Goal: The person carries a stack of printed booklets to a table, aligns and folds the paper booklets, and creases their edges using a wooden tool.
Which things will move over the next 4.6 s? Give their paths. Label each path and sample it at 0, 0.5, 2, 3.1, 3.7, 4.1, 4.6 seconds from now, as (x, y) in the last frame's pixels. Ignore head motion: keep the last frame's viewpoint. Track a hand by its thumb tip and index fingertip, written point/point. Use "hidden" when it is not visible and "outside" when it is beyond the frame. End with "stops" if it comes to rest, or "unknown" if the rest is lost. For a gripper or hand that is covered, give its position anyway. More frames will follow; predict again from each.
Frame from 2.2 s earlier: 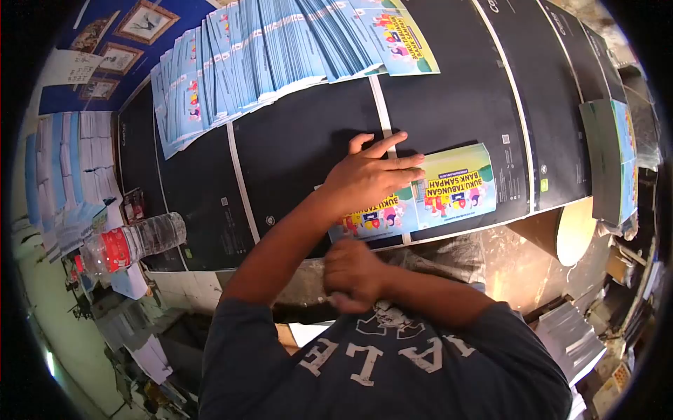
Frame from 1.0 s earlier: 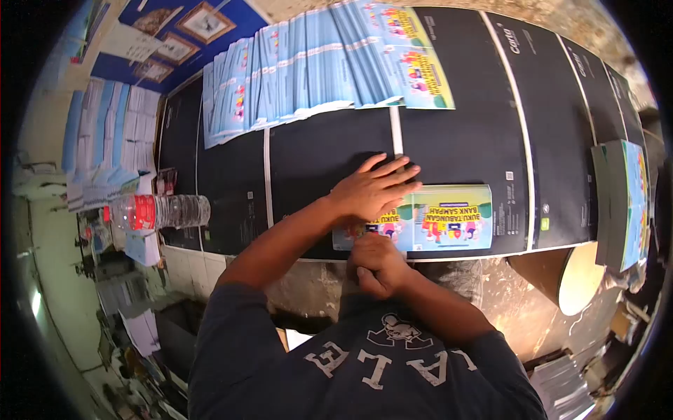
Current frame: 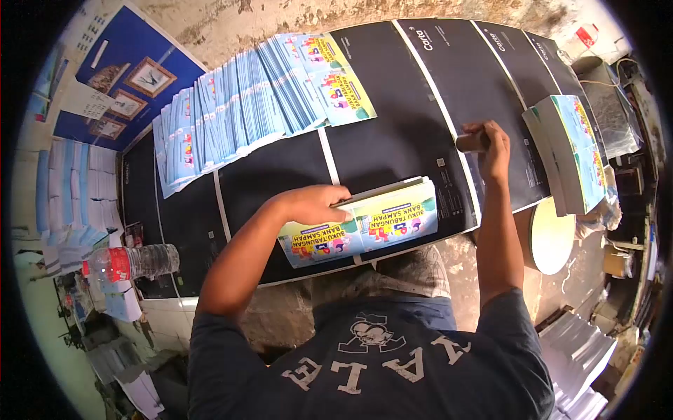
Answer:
stack of colourful printed booklets: (359, 224) (345, 231) (340, 256) (338, 248) (340, 245) (343, 244) (343, 241)
left hand: (350, 217)/(345, 210) (319, 248)/(331, 236) (320, 280)/(338, 267) (300, 277)/(313, 260) (301, 273)/(318, 256) (311, 269)/(329, 253) (300, 269)/(316, 252)
right hand: (488, 124)/(470, 131) (579, 301)/(557, 259) (368, 264)/(375, 256) (393, 243)/(396, 238) (392, 250)/(399, 223) (381, 250)/(384, 231) (392, 236)/(400, 232)

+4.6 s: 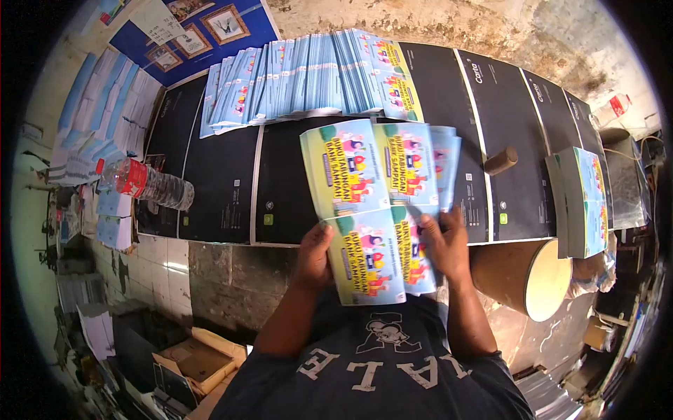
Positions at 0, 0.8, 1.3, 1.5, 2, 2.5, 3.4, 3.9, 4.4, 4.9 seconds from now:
stack of colourful printed booklets: (376, 212) (377, 211) (381, 211) (344, 209) (340, 205) (383, 205) (388, 203) (377, 201) stops
left hand: (330, 226)/(348, 216) (350, 226)/(368, 217) (345, 224)/(362, 217) (320, 219)/(343, 210) (313, 216)/(332, 206) (353, 213)/(365, 208) (362, 211)/(368, 205) (350, 215)/(356, 216) (357, 221)/(344, 190) (338, 217)/(337, 197)
right hand: (422, 219)/(426, 221) (402, 232)/(403, 227) (408, 230)/(412, 229) (428, 224)/(431, 221) (420, 232)/(430, 216) (410, 221)/(407, 208) (401, 215)/(411, 218) (399, 218)/(414, 212) (402, 216)/(408, 204) (416, 205)/(412, 204)

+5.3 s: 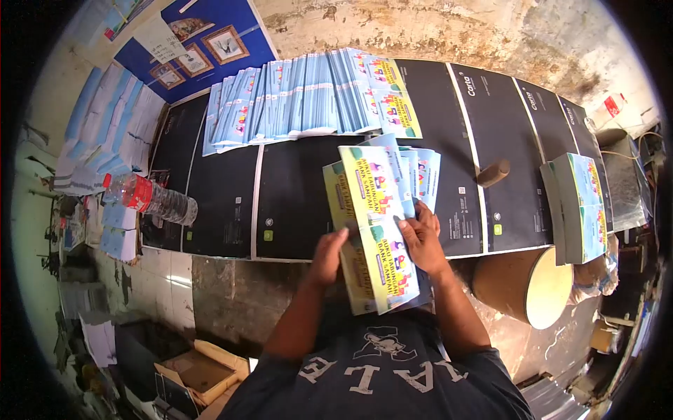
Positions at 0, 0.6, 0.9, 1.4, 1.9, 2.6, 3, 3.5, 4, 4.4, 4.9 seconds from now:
stack of colourful printed booklets: (379, 223) (377, 221) (371, 218) (380, 219) (370, 219) (377, 221) (365, 218) (368, 217) (368, 218) (381, 221) (370, 220)
left hand: (348, 234)/(361, 233) (347, 233)/(353, 231) (346, 229)/(350, 226) (359, 233)/(361, 232) (354, 234)/(343, 206) (363, 233)/(369, 230) (326, 226)/(333, 225) (338, 228)/(342, 225) (343, 224)/(334, 200) (281, 224)/(270, 197) (352, 226)/(334, 196)
right hand: (398, 227)/(401, 220) (393, 228)/(406, 218) (394, 229)/(405, 218) (388, 237)/(409, 218) (392, 237)/(396, 217) (390, 233)/(402, 225) (390, 232)/(404, 221) (388, 232)/(404, 213) (382, 237)/(404, 212) (384, 238)/(405, 213) (385, 232)/(387, 222)

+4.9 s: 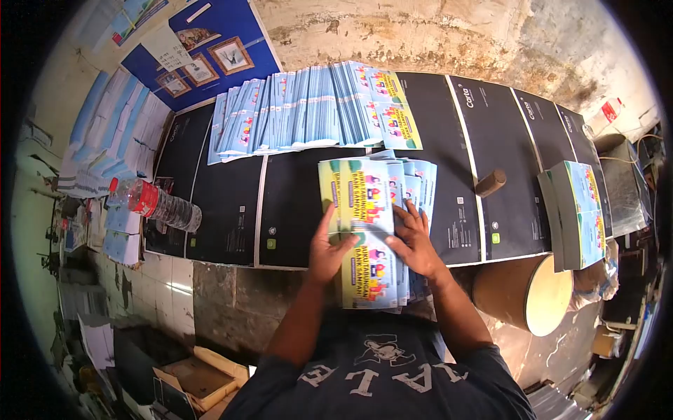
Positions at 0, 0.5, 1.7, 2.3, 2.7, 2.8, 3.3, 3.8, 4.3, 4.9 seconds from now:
stack of colourful printed booklets: (370, 229) (373, 229) (376, 229) (374, 229) (381, 230) (381, 231) (381, 229) (364, 229) (361, 210) (323, 199)
left hand: (353, 235)/(336, 206) (352, 231)/(355, 231) (347, 222)/(346, 210) (354, 224)/(350, 217) (295, 216)/(294, 202) (303, 220)/(298, 198) (349, 239)/(343, 209) (363, 241)/(349, 214) (350, 239)/(340, 215) (341, 250)/(303, 206)
right hand: (385, 241)/(387, 231) (382, 241)/(389, 223) (381, 246)/(389, 218) (382, 243)/(394, 220) (386, 244)/(393, 218) (386, 246)/(393, 217) (423, 193)/(439, 180) (349, 201)/(347, 175) (375, 249)/(397, 218) (370, 247)/(370, 211)

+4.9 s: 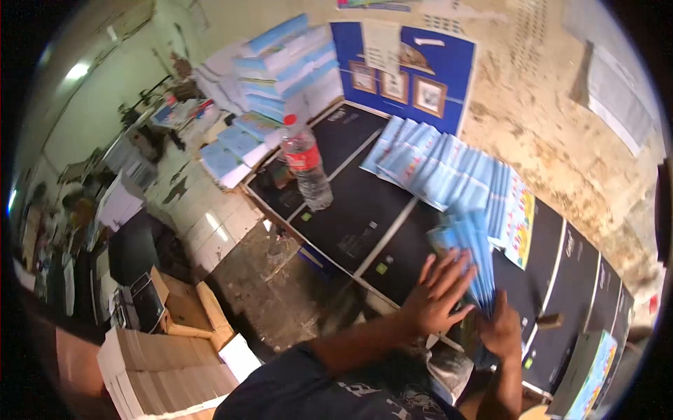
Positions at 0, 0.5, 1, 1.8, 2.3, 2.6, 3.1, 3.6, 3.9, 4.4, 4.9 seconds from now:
stack of colourful printed booklets: (471, 268) (475, 298) (477, 308) (476, 309) (468, 302) (465, 298) (467, 297) (476, 308) (480, 308) (476, 309) (470, 312)
left hand: (464, 309)/(471, 267) (468, 314)/(487, 275) (474, 323)/(478, 294) (471, 316)/(467, 305) (439, 291)/(443, 279) (427, 285)/(429, 274) (433, 298)/(437, 242) (429, 285)/(430, 275) (436, 295)/(439, 263) (434, 294)/(437, 283) (429, 298)/(433, 286)
right hand: (471, 318)/(486, 294) (477, 320)/(497, 287) (476, 324)/(493, 299) (506, 333)/(512, 325) (504, 333)/(510, 327) (503, 334)/(510, 327) (496, 338)/(506, 316) (505, 345)/(514, 336) (498, 340)/(522, 323) (497, 339)/(509, 328) (494, 342)/(510, 328)

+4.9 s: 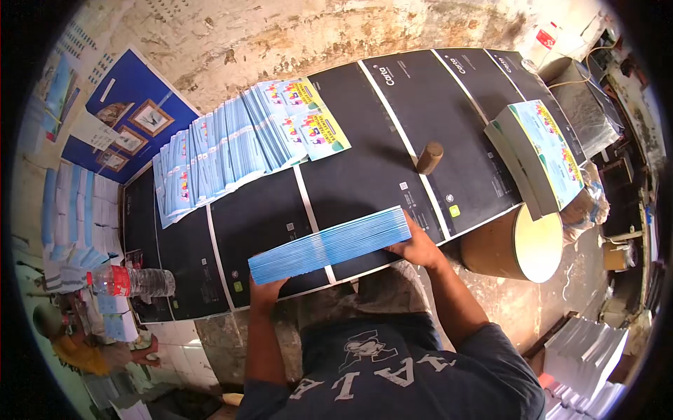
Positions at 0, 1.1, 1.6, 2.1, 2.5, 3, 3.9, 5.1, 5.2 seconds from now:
stack of colourful printed booklets: (329, 246) (298, 257) (292, 261) (286, 254) (286, 256) (293, 242) (192, 229) (250, 134) (245, 134)
left hand: (288, 271)/(279, 259) (255, 221)/(239, 212) (257, 223)/(243, 215) (253, 221)/(242, 214) (244, 224)/(235, 217) (277, 257)/(252, 232) (189, 257)/(186, 258) (221, 156)/(210, 149) (214, 154)/(206, 148)
right hand: (384, 244)/(385, 216) (263, 272)/(263, 245) (254, 270)/(238, 225) (290, 301)/(272, 265) (302, 279)/(305, 239) (336, 239)/(322, 226) (294, 162)/(291, 119) (245, 137)/(263, 119) (240, 137)/(259, 120)

